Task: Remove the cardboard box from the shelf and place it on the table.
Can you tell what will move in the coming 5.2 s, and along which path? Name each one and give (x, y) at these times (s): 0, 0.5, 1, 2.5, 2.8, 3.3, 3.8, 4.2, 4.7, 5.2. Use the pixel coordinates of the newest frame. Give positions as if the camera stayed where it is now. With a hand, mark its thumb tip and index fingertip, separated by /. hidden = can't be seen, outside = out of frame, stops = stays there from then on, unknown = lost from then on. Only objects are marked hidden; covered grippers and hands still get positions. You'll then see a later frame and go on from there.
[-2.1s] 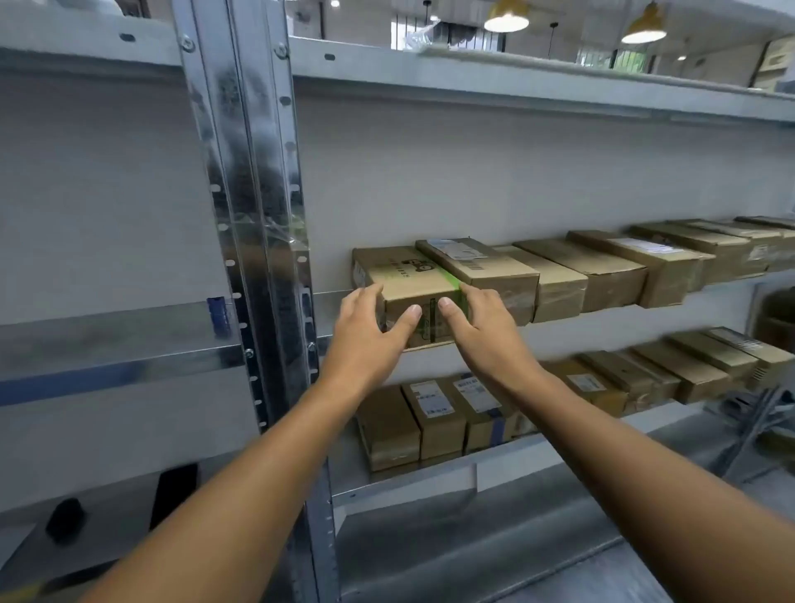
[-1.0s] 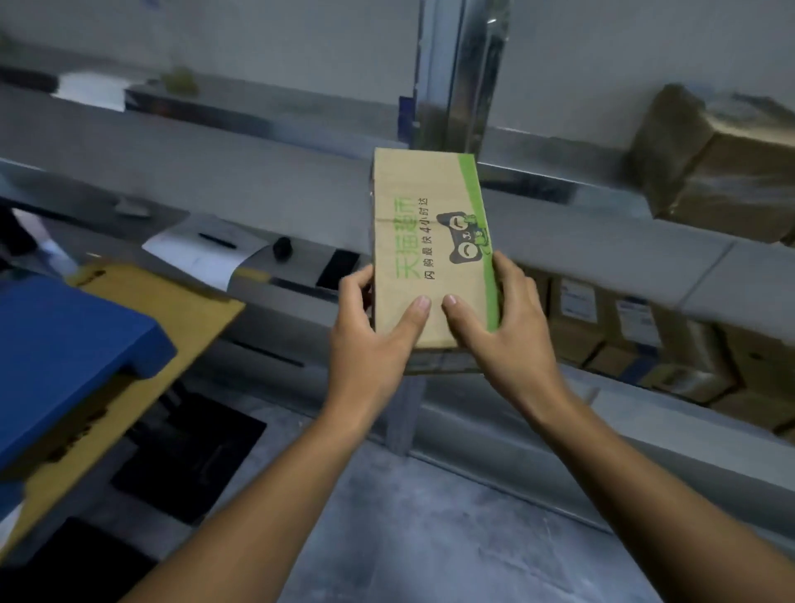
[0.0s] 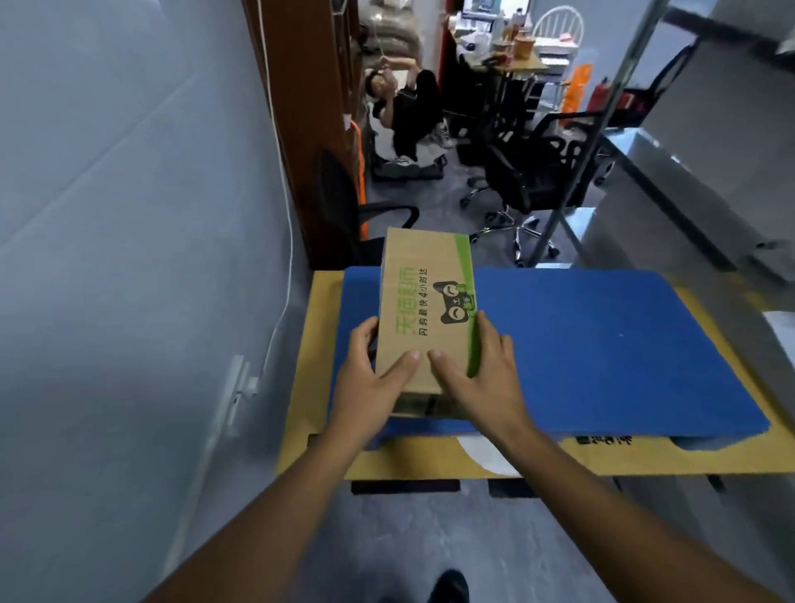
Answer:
cardboard box with green stripe and cat logo: (427, 317) (378, 293) (371, 292) hidden hidden hidden hidden hidden hidden (366, 294)
left hand: (415, 353)/(383, 317) (371, 317)/(348, 299) (363, 301)/(336, 294) unknown
right hand: (437, 351)/(481, 307) (383, 313)/(409, 285) (376, 300)/(402, 274) unknown

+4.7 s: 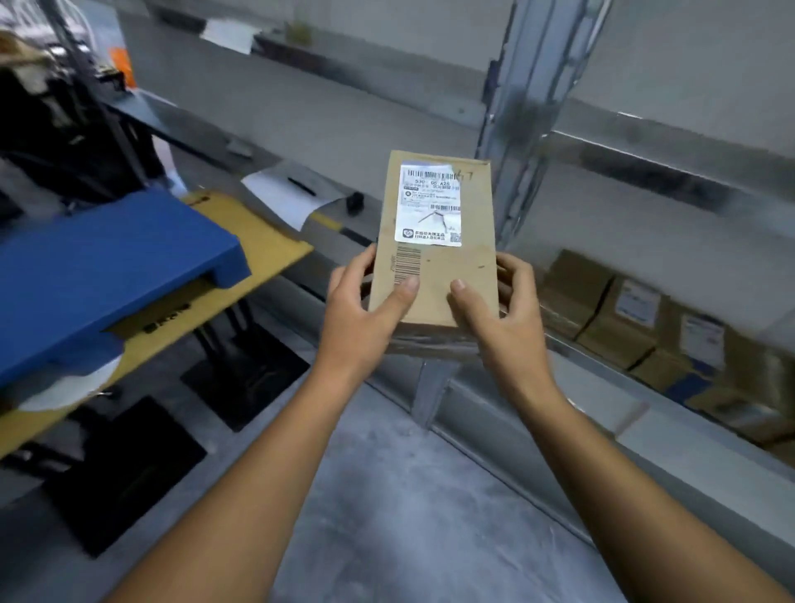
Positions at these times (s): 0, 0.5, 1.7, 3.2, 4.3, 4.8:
cardboard box with white label and printed barcode: (435, 249) outside outside outside stops
left hand: (415, 278)/(391, 243) outside outside (59, 264)/(71, 234) outside outside
right hand: (455, 284)/(485, 254) outside outside (110, 267)/(166, 247) outside outside

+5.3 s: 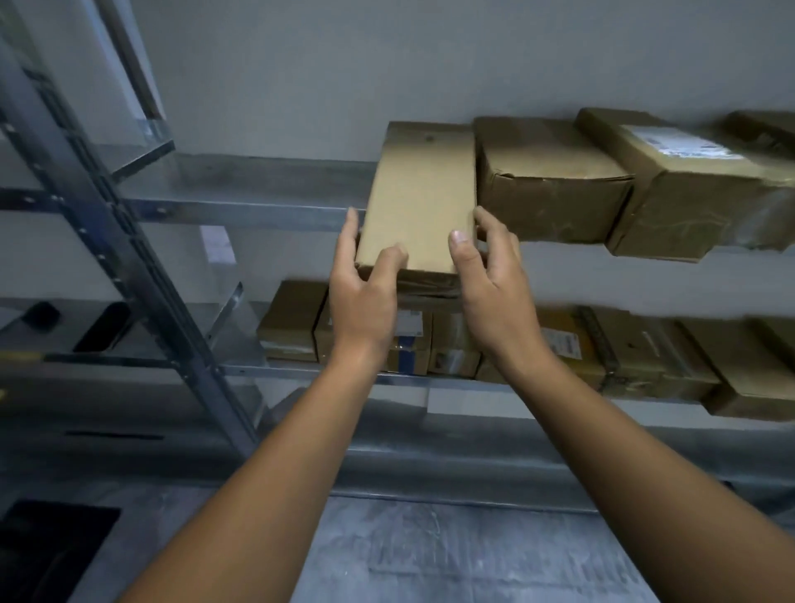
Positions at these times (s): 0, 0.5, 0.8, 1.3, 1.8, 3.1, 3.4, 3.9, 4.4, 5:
small plain cardboard box with a hole: (422, 205) (132, 397) outside outside outside outside stops
left hand: (402, 244)/(353, 210) (142, 455)/(79, 450) outside unknown
right hand: (457, 229)/(479, 199) (168, 438)/(221, 353) outside outside outside outside outside (126, 361)/(228, 312) (466, 276)/(521, 246) (581, 242)/(609, 224)

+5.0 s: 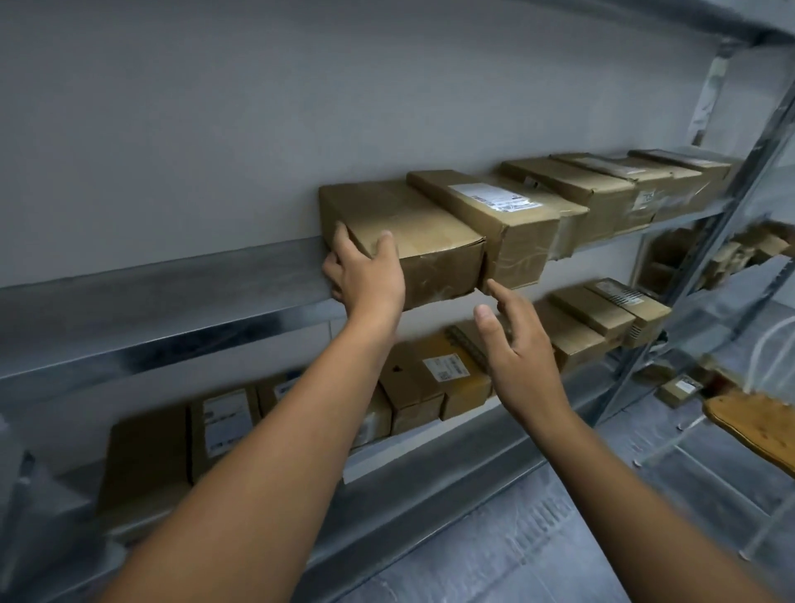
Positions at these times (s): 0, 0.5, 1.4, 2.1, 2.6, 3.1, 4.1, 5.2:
wide cardboard box with brown tape: (404, 240) (350, 380) hidden hidden hidden hidden hidden hidden
left hand: (380, 231)/(336, 221) (315, 473)/(254, 422) unknown
right hand: (483, 304)/(487, 276) (419, 418)/(411, 356) unknown

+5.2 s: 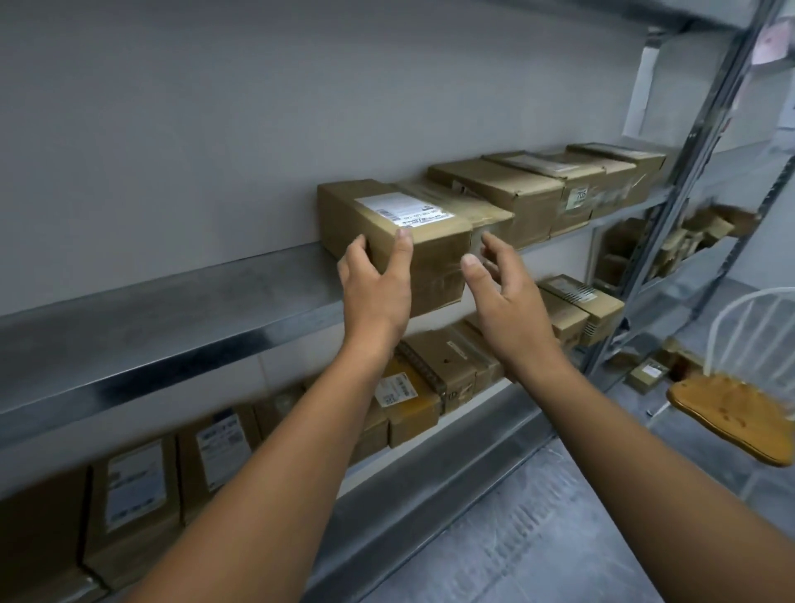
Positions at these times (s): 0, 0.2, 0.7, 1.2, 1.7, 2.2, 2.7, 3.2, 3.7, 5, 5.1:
long narrow cardboard box with white label: (397, 239) (414, 239) (452, 364) outside hidden hidden hidden hidden hidden hidden hidden
left hand: (402, 228)/(361, 227) (409, 219)/(359, 229) (421, 440)/(340, 387) outside unknown
right hand: (467, 254)/(484, 227) (471, 252)/(473, 230) (439, 396)/(435, 366) outside unknown

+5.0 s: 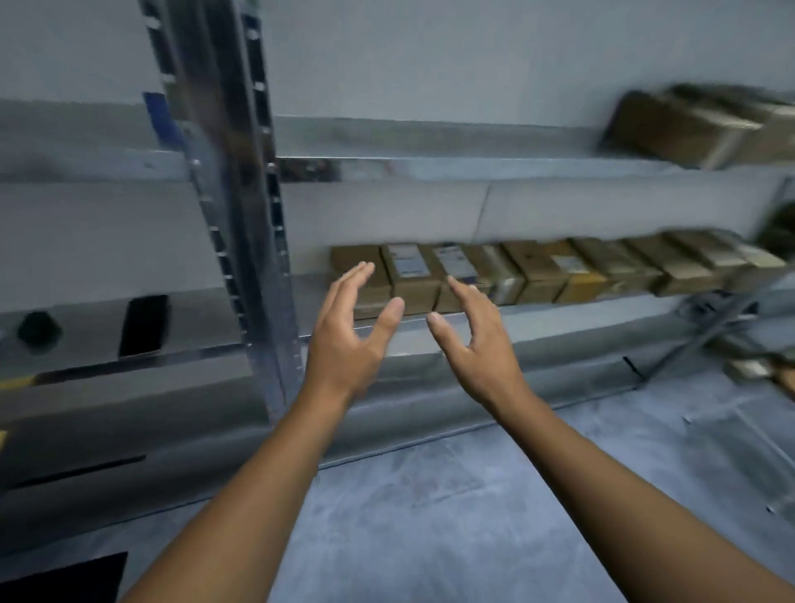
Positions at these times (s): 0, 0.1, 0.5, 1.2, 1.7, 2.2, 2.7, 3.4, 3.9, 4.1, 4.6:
creased cardboard box with clear tape: (681, 129) (681, 129) (681, 129) (681, 129) (703, 127) (648, 177) (431, 273) outside outside outside outside
left hand: (399, 299)/(379, 265) (484, 283)/(458, 251) (659, 229)/(632, 203) (720, 120)/(674, 119) (721, 138)/(697, 130) (694, 205)/(667, 193) (492, 337)/(440, 322) outside outside outside outside
right hand: (429, 313)/(444, 279) (508, 300)/(520, 270) (693, 253)/(707, 233) (745, 144)/(760, 139) (775, 139)/(744, 151) (708, 202)/(695, 188) (529, 295)/(491, 280) outside outside outside outside

